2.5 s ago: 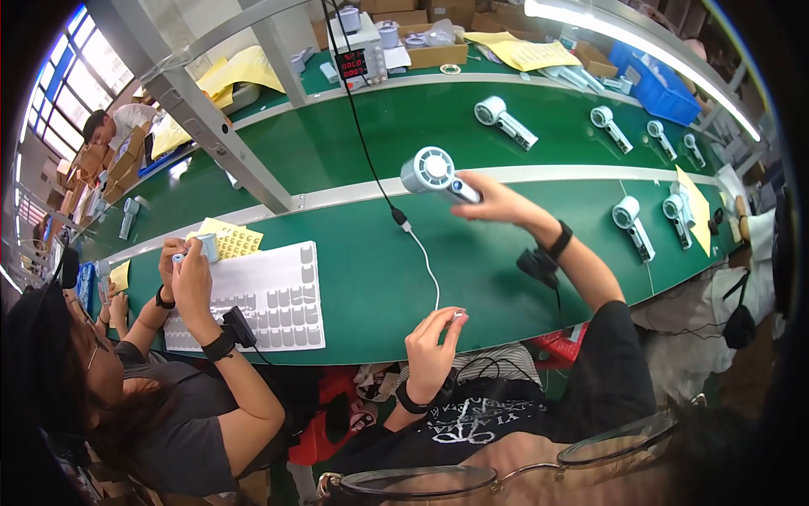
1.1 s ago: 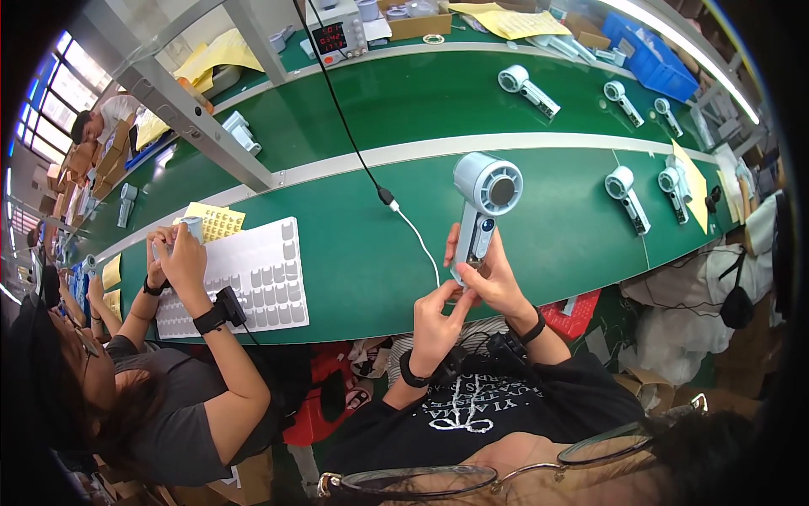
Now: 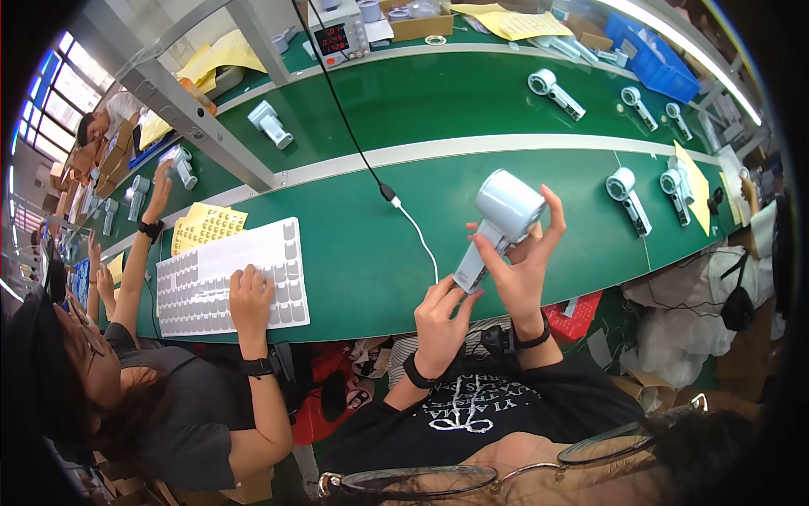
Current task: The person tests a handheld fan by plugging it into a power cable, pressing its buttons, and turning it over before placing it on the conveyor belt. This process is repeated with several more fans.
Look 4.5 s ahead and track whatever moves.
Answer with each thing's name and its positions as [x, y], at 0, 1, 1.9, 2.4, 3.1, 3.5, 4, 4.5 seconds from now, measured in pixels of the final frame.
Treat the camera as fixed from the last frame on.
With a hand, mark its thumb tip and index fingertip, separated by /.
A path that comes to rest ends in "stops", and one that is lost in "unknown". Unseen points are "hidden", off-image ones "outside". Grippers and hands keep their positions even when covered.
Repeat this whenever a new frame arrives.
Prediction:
light blue handheld fan: [499, 225] [452, 73] [526, 83] stops
light blue handheld fan: [269, 124] [269, 124] [327, 117] [443, 184] [463, 205] [466, 206] [460, 218] [471, 220]
white charging cable: [422, 240] [410, 225] [405, 231] [421, 234] [407, 247] stops
left hand: [474, 294]/[470, 287] [434, 290]/[427, 285] [408, 279]/[405, 277] [470, 273]/[471, 275] [452, 286]/[450, 292] [454, 292]/[450, 294] [452, 298]/[447, 292] [453, 299]/[450, 291]
right hand: [480, 241]/[551, 186] [469, 92]/[475, 57] [385, 126]/[377, 107] [482, 209]/[459, 197] [442, 256]/[452, 221] [441, 263]/[454, 225] [437, 275]/[453, 222] [454, 258]/[524, 193]

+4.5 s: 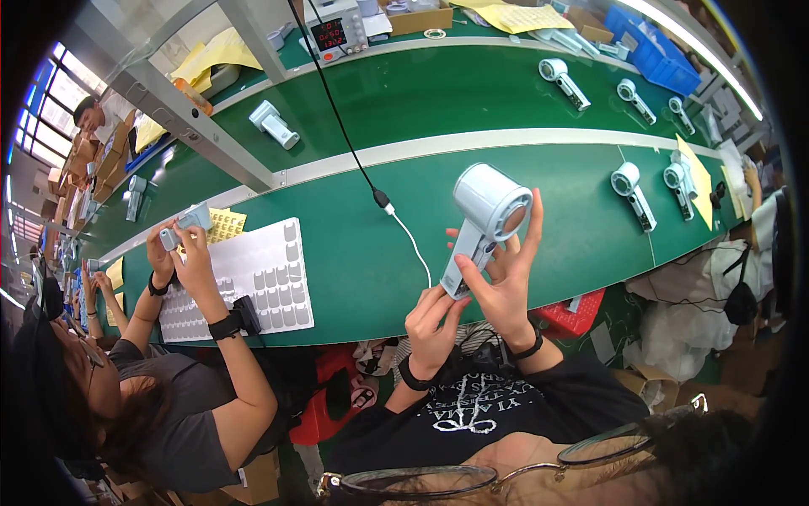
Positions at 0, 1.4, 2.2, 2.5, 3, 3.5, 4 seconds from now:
light blue handheld fan: [484, 225] [488, 85] stops
light blue handheld fan: [273, 124] [318, 111] [476, 158] [479, 191] [479, 202] [485, 204] [489, 216]
left hand: [460, 300]/[457, 292] [415, 286]/[408, 281] [471, 273]/[472, 270] [479, 273]/[480, 272] [462, 282]/[464, 286] [465, 286]/[465, 289] [469, 295]/[466, 286]
right hand: [461, 260]/[533, 193] [330, 121]/[347, 100] [489, 186]/[478, 152] [493, 218]/[472, 186] [454, 250]/[478, 199] [456, 256]/[490, 198] [459, 264]/[490, 206]

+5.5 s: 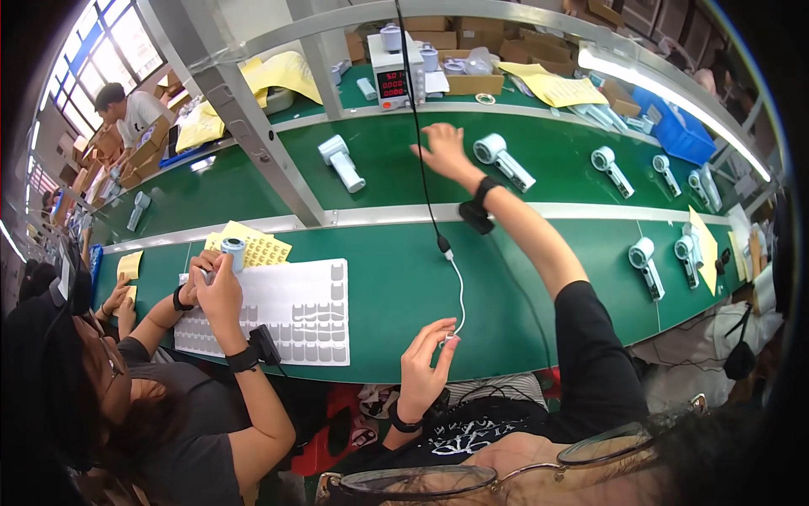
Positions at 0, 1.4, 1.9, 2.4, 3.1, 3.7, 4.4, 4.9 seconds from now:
light blue handheld fan: [341, 162] [561, 279] [553, 280] [554, 285] [570, 306] [568, 172] [512, 142] [512, 142]
light blue handheld fan: [227, 256] [227, 256] [227, 256] [227, 256] [227, 256] [227, 256] [227, 256] [323, 153]
white charging cable: [461, 291] [482, 300] [469, 302] [469, 302] [473, 307] [458, 300] [454, 295] [432, 296]
left hand: [454, 339]/[453, 338] [515, 340]/[516, 338] [500, 341]/[500, 347] [505, 347]/[505, 348] [510, 363]/[507, 359] [489, 352]/[486, 348] [452, 340]/[453, 340] [425, 338]/[429, 337]
right hand: [413, 151]/[425, 130] [530, 298]/[521, 266] [501, 317]/[536, 270] [509, 325]/[546, 274] [549, 323]/[575, 268] [558, 178]/[589, 126] [436, 144]/[431, 121] [330, 193]/[325, 180]

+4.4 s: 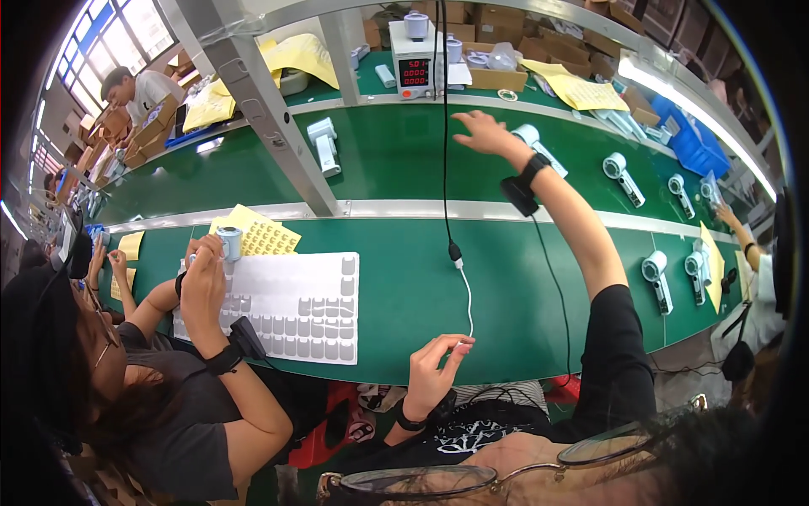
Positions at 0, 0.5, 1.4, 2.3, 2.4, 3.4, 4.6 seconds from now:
light blue handheld fan: [325, 145] [339, 138] [584, 286] [575, 297] [574, 297] [562, 296] [559, 295]
white charging cable: [469, 299] [448, 298] [497, 308] [496, 306] [496, 306] [482, 308] [474, 297]
left hand: [465, 344]/[465, 345] [438, 342]/[442, 341] [538, 351]/[540, 354] [523, 351]/[526, 360] [523, 352]/[526, 361] [516, 358]/[520, 359] [516, 350]/[515, 339]
right hand: [456, 139]/[453, 115] [343, 182]/[339, 167] [562, 308]/[537, 273] [546, 315]/[532, 286] [546, 316]/[532, 286] [544, 328]/[538, 274] [536, 308]/[590, 267]

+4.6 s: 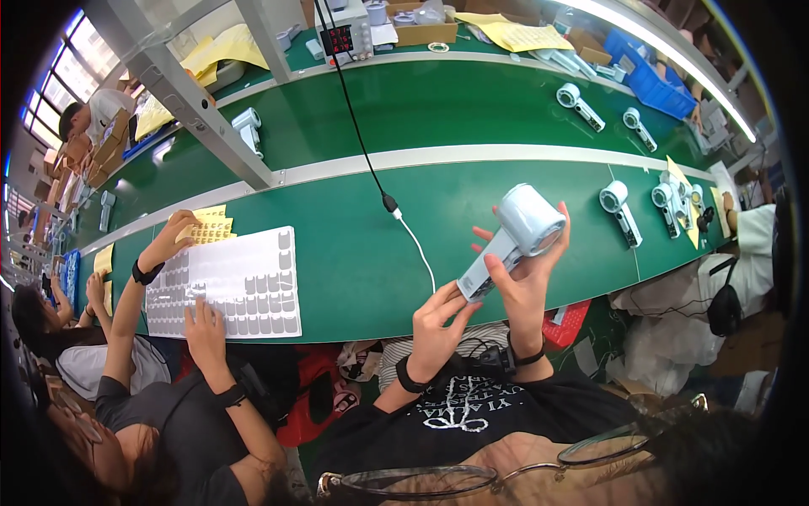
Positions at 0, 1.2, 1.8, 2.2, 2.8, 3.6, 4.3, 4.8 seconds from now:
light blue handheld fan: [514, 238] [414, 69] [605, 112] stops
light blue handheld fan: [248, 130] [248, 130] [263, 116] [356, 114] [598, 268] [522, 223] [505, 234] [499, 241]
white charging cable: [421, 252] [412, 244] [391, 253] [388, 252] [439, 249] [431, 250] stops
left hand: [476, 305]/[474, 293] [408, 296]/[401, 292] [386, 299]/[389, 294] [398, 303]/[405, 298] [480, 293]/[483, 290] [470, 291]/[470, 294] [468, 303]/[460, 303] [467, 311]/[467, 310]
right hand: [485, 254]/[545, 202] [442, 96]/[456, 58] [311, 142]/[321, 121] [420, 138]/[415, 105] [505, 230]/[482, 201] [469, 264]/[480, 216] [461, 278]/[472, 238] [468, 276]/[477, 233]

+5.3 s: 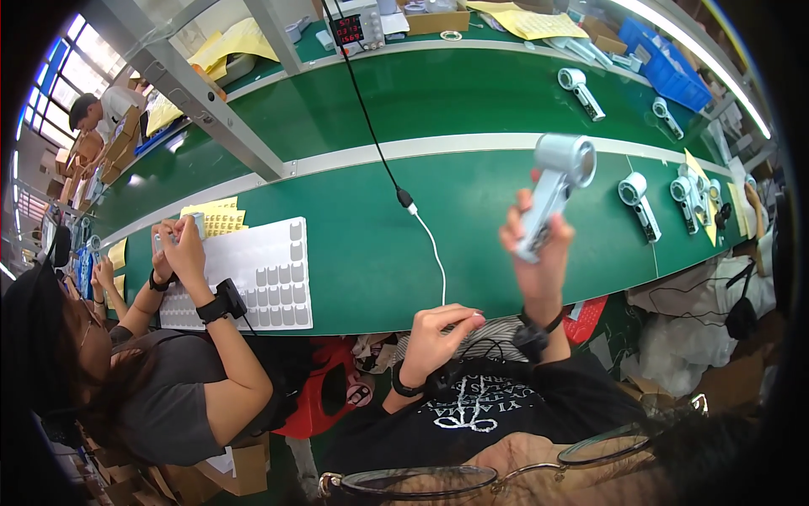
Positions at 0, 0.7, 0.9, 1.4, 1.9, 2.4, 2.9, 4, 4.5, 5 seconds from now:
light blue handheld fan: [555, 190] [485, 69] [472, 71] [543, 65] stops
light blue handheld fan: [185, 229] [185, 229] [185, 229] [185, 229] [185, 229] [185, 229] [185, 229] [185, 229] [185, 229] [235, 104]
white charging cable: [435, 250] [427, 242] [425, 240] [422, 237] [431, 251] [431, 254] [437, 263] [386, 250] stops
left hand: [473, 313]/[473, 313] [460, 299]/[461, 300] unknown
right hand: [550, 216]/[528, 176] [496, 97]/[504, 75] [489, 94]/[497, 73] [529, 84]/[525, 65] [503, 208]/[479, 193] [518, 276]/[495, 314] [439, 212]/[419, 210] [387, 118]/[370, 109] [279, 149]/[262, 148] [294, 138]/[286, 125]

